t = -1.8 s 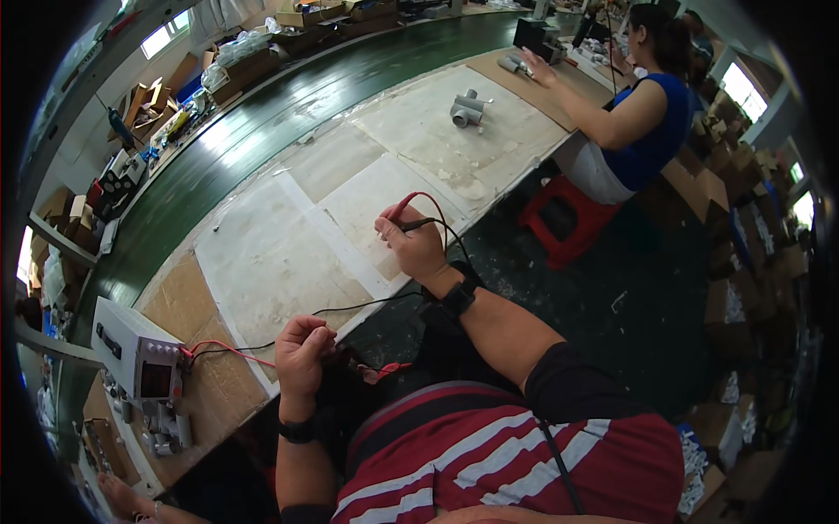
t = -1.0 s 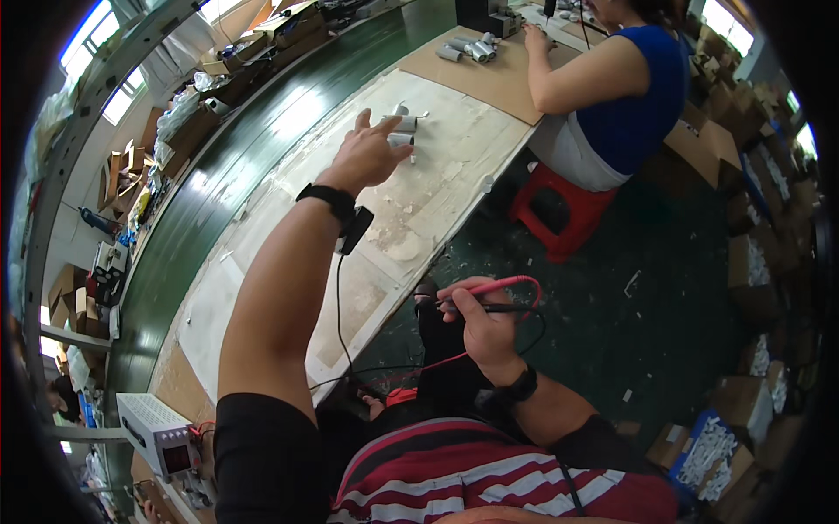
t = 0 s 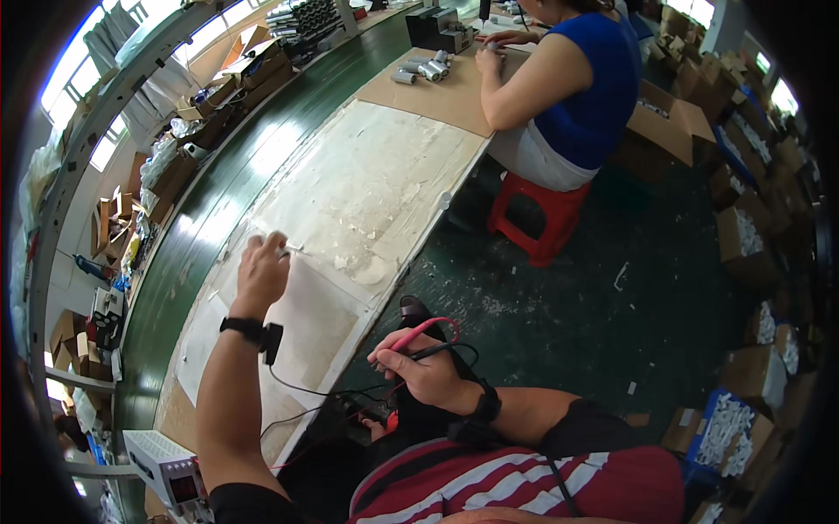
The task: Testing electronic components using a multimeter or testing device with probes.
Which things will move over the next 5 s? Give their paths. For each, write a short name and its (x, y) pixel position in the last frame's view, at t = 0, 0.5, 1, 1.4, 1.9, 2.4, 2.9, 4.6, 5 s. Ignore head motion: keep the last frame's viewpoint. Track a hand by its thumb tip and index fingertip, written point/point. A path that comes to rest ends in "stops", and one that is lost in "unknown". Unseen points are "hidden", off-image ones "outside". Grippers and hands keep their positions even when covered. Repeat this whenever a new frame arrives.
red and black test probes: (410, 346) (367, 402) (364, 385) (331, 376) (288, 366) (272, 361) (273, 365) hidden (275, 370)
gray T-shaped cylindrical component: (268, 297) (236, 354) (241, 385) (240, 389) (246, 405) (251, 409) (246, 414) hidden (243, 415)
gray T-shaped cylindrical component: (262, 283) (227, 344) (227, 352) stops
left hand: (283, 256)/(282, 242) (243, 359)/(225, 341) (253, 395)/(233, 371) (245, 393)/(240, 374) (227, 382)/(249, 385) stops
right hand: (382, 353)/(378, 352) (339, 416)/(337, 413) (338, 390)/(336, 387) (311, 381)/(310, 377) (270, 373)/(272, 374) (260, 372)/(262, 369) (262, 377)/(266, 374) unknown

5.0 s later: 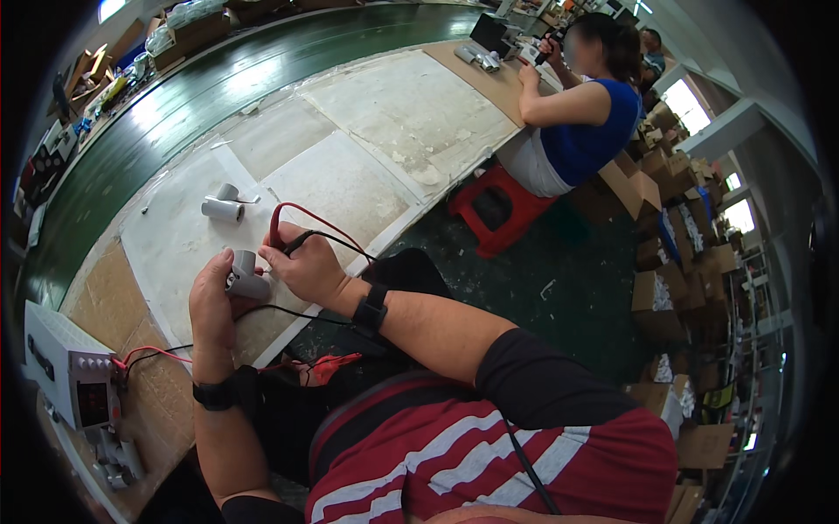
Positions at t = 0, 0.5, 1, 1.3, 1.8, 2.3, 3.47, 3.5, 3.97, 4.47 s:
red and black test probes: (283, 241) (302, 230) (314, 218) (303, 227) (305, 223) (312, 211) (281, 227) stops
gray T-shaped cylindrical component: (245, 278) (242, 281) (179, 302) (148, 314) stops
gray T-shaped cylindrical component: (222, 206) (222, 206) (222, 206) (225, 204) (231, 201) (226, 232) (229, 242) stops
left hand: (221, 251)/(241, 256) (211, 254)/(229, 256) (176, 286)/(151, 265) (218, 205)/(188, 194) (245, 200)/(223, 184) (237, 243)/(224, 218) (241, 251)/(227, 227) (241, 251)/(227, 227) (239, 249)/(212, 216) (239, 247)/(211, 215)
right hand: (262, 251)/(266, 247) (271, 239)/(273, 238) (281, 227)/(278, 230) (275, 233)/(275, 236) (280, 230)/(279, 230) (286, 215)/(283, 217) (262, 232)/(267, 232) stops

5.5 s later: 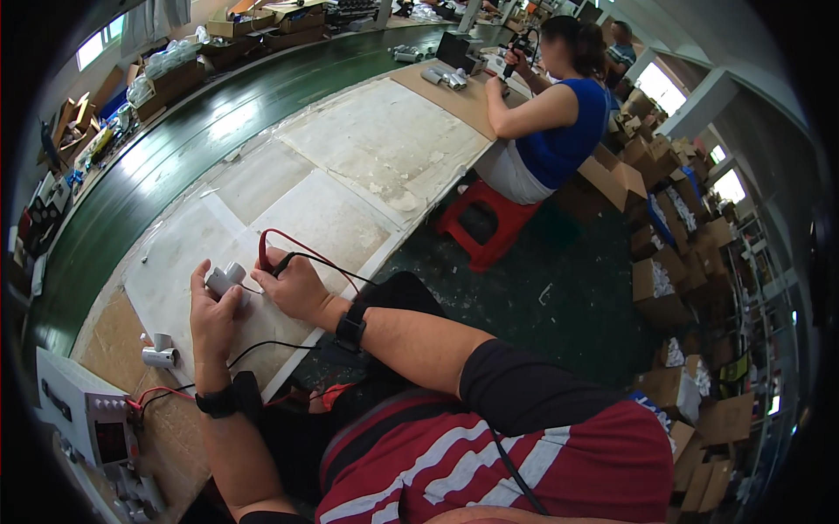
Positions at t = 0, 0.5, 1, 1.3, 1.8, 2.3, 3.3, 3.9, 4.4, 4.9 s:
red and black test probes: (271, 263) (302, 238) (285, 247) (277, 256) (295, 244) (294, 249) (308, 247) (370, 239) (405, 229) (410, 241)
gray T-shaped cylindrical component: (160, 352) (160, 352) (160, 352) (156, 352) (163, 434) hidden hidden hidden hidden hidden
gray T-shaped cylindrical component: (223, 278) (236, 269) (221, 331) (215, 376) (212, 444) hidden hidden hidden hidden hidden
left hand: (233, 287)/(210, 261) (236, 277)/(215, 262) (150, 371)/(154, 371) (160, 360)/(138, 347) (190, 425)/(155, 413) (97, 476)/(99, 478) unknown
right hand: (253, 273)/(257, 269) (281, 235)/(278, 239) (262, 253)/(259, 260) (257, 264)/(257, 267) (275, 246)/(272, 249) (274, 253)/(271, 261) (284, 252)/(284, 253) (344, 233)/(340, 236) (384, 222)/(382, 222) (387, 236)/(385, 232)

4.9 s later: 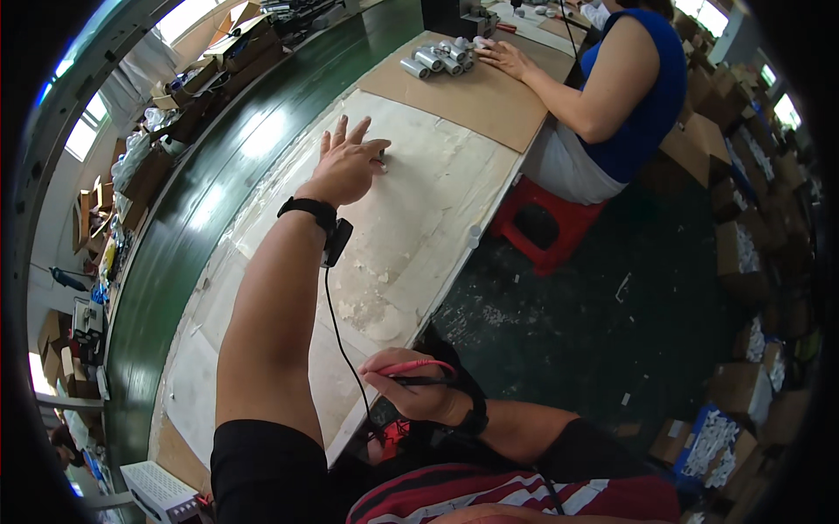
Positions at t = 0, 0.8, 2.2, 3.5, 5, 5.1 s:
red and black test probes: (404, 373) (379, 336) (281, 372) (257, 390) stops
gray T-shaped cylindrical component: (378, 156) (246, 434) (217, 455) (223, 452) stops
left hand: (368, 160)/(383, 132) (236, 414)/(234, 388) (228, 445)/(228, 405) (216, 410)/(239, 402) stops
right hand: (372, 373)/(367, 370) (350, 341)/(349, 342) (262, 377)/(262, 376) (242, 399)/(249, 395) stops

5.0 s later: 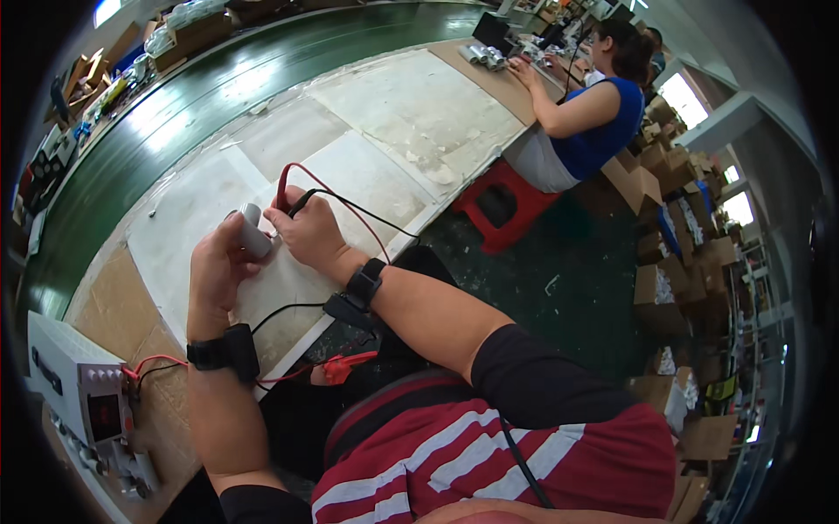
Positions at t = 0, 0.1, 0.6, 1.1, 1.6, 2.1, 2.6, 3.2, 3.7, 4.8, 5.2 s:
red and black test probes: (288, 204) (287, 204) (286, 204) (286, 204) (300, 200) (364, 202) (341, 208) (359, 199) (351, 209) (333, 211) (332, 208)
gray T-shaped cylindrical component: (252, 233) (250, 232) (250, 232) (250, 232) (250, 232) (242, 229) (196, 203) (156, 470) hidden hidden hidden
left hand: (233, 213)/(253, 222) (233, 213)/(253, 222) (233, 212)/(252, 219) (232, 213)/(252, 221) (231, 212)/(251, 222) (223, 209)/(246, 216) (199, 201)/(205, 188) (177, 462)/(149, 457) (119, 459)/(110, 459) (277, 285)/(273, 275) (289, 275)/(283, 259)
right hand: (266, 210)/(274, 211) (265, 212)/(274, 213) (265, 210)/(273, 211) (265, 210)/(274, 212) (272, 205)/(277, 208) (339, 199)/(339, 204) (321, 210)/(324, 214) (336, 198)/(335, 199) (329, 215)/(330, 216) (311, 223)/(314, 221) (309, 223)/(313, 220)

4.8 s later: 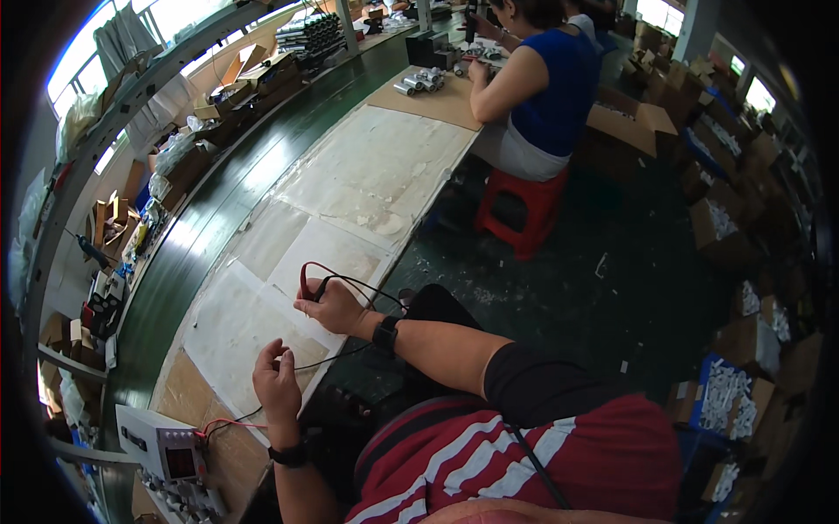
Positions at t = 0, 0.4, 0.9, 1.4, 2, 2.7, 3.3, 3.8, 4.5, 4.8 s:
red and black test probes: (312, 291) (311, 289) (300, 310) (303, 306) (297, 297) (298, 300) (305, 303) (333, 266) (273, 320) hidden
left hand: (285, 357)/(282, 350) (297, 347)/(290, 336) (307, 350)/(301, 341) (305, 353)/(299, 344) (304, 343)/(299, 337) (302, 341)/(297, 336) (278, 353)/(274, 350) unknown
right hand: (297, 306)/(301, 302) (295, 306)/(300, 302) (294, 319)/(295, 311) (292, 319)/(293, 313) (290, 313)/(293, 306) (292, 311)/(295, 304) (296, 313)/(301, 307) (310, 287)/(309, 283) (261, 319)/(238, 290) unknown

